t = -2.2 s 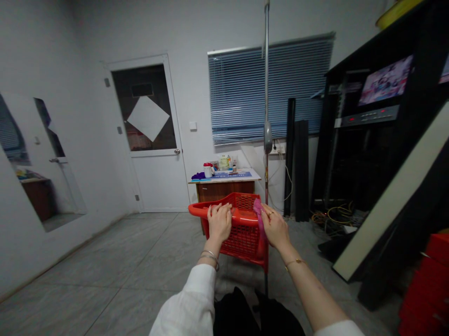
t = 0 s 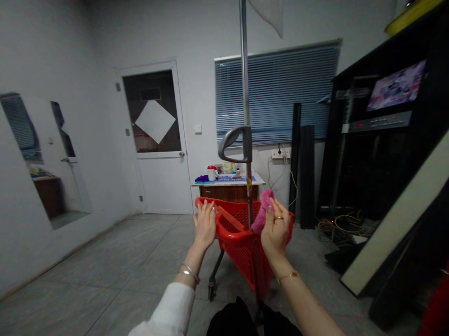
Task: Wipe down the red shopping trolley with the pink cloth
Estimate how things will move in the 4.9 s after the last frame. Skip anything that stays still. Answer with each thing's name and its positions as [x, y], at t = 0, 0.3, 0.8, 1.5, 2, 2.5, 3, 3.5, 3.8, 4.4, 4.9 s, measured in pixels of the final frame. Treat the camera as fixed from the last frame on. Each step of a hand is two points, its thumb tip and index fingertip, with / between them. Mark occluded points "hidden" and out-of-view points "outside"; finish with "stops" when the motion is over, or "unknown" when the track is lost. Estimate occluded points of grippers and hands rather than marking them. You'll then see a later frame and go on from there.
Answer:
red shopping trolley: [244, 241] [257, 240] [263, 247] [271, 252] stops
pink cloth: [263, 210] [232, 208] [218, 205] [215, 197] [214, 184] [212, 187] [213, 193] [214, 205] [212, 185] [215, 206] [215, 210]
left hand: [213, 212]/[215, 204] [222, 221]/[225, 211] [205, 224]/[203, 212] [206, 227]/[203, 214] [206, 227]/[203, 215] [206, 228]/[202, 216] [206, 231]/[204, 216] stops
right hand: [268, 212]/[267, 199] [233, 210]/[244, 193] [216, 213]/[225, 197] [213, 209]/[207, 193] [212, 201]/[206, 184] [213, 201]/[209, 185] [214, 207]/[210, 192] [212, 214]/[211, 200] [209, 199]/[208, 183] [216, 215]/[210, 201] [216, 220]/[210, 205]

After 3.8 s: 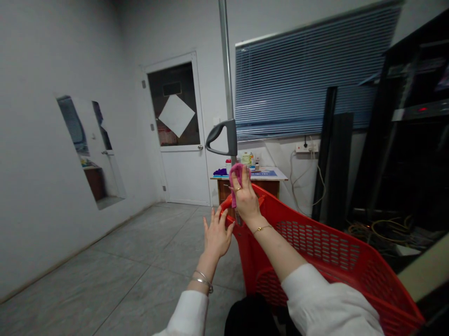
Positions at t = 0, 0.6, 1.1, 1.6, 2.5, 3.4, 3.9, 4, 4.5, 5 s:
pink cloth: [238, 178] [240, 200] [240, 204] [241, 208] [241, 210] [239, 201] [239, 201] [240, 205] [240, 195] [239, 196]
right hand: [234, 193]/[234, 176] [241, 209]/[236, 195] [240, 214]/[236, 199] [241, 216]/[236, 203] [241, 218]/[235, 203] [241, 211]/[235, 195] [241, 211]/[235, 195] [241, 214]/[235, 198] [239, 210]/[233, 194] [239, 207]/[232, 190]

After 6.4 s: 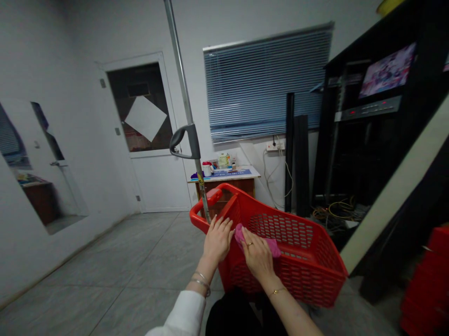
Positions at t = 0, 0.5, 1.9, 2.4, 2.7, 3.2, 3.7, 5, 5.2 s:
red shopping trolley: [270, 243] [265, 243] [264, 241] [263, 240] stops
pink cloth: [257, 241] [256, 241] [283, 248] [279, 244] [269, 243] [265, 242] [262, 240] [283, 248] [279, 246]
right hand: [244, 241]/[241, 228] [242, 243]/[241, 230] [259, 245]/[257, 232] [263, 246]/[260, 233] [251, 243]/[250, 229] [246, 241]/[245, 227] [246, 241]/[243, 228] [268, 250]/[263, 236] [260, 245]/[257, 233]

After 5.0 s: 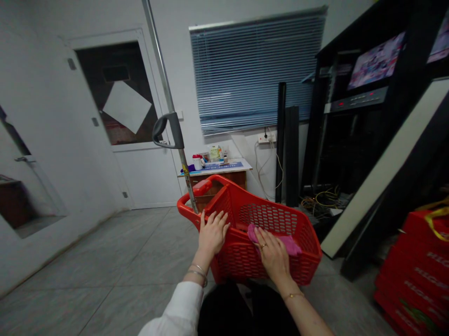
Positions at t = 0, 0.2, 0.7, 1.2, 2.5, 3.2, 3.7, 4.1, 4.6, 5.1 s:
pink cloth: [275, 240] [270, 238] [281, 242] [282, 243] [264, 238] [259, 238] [263, 239] [274, 241] [282, 244] [283, 244]
right hand: [260, 243]/[255, 229] [252, 239]/[249, 226] [259, 242]/[256, 228] [265, 243]/[263, 231] [246, 234]/[247, 224] [243, 234]/[242, 225] [244, 234]/[243, 225] [252, 234]/[253, 227] [262, 241]/[262, 229] [265, 241]/[265, 231]

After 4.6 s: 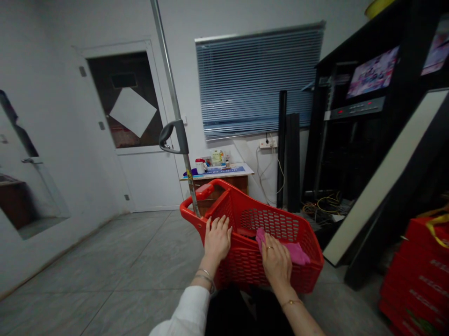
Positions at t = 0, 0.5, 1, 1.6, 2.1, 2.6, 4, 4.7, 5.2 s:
pink cloth: [284, 248] [285, 248] [280, 245] [285, 248] [279, 246] [264, 242] [287, 248] [263, 240] [276, 243]
right hand: [264, 244]/[264, 233] [267, 245]/[267, 234] [261, 242]/[262, 232] [266, 245]/[266, 234] [261, 243]/[261, 233] [248, 239]/[247, 229] [265, 242]/[267, 233] [245, 237]/[248, 227] [256, 237]/[259, 230]

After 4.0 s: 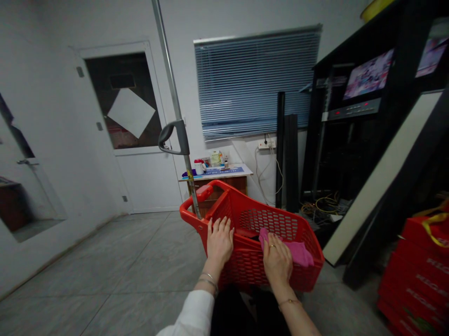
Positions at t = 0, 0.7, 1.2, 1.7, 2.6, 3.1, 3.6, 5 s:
red shopping trolley: [255, 240] [255, 240] [253, 239] [254, 237] [256, 234] [262, 227] [265, 228] [270, 232]
pink cloth: [288, 248] [264, 241] [276, 244] [286, 251] [257, 213] [247, 199] [250, 201] [267, 197]
left hand: [232, 229]/[232, 219] [232, 228]/[231, 219] [233, 228]/[232, 219] [229, 227]/[230, 218] [224, 231]/[228, 216] [245, 212]/[239, 200] [248, 222]/[243, 205] [253, 213]/[248, 202]
right hand: [265, 242]/[267, 234] [245, 238]/[248, 228] [257, 238]/[259, 230] [270, 248]/[268, 238] unknown

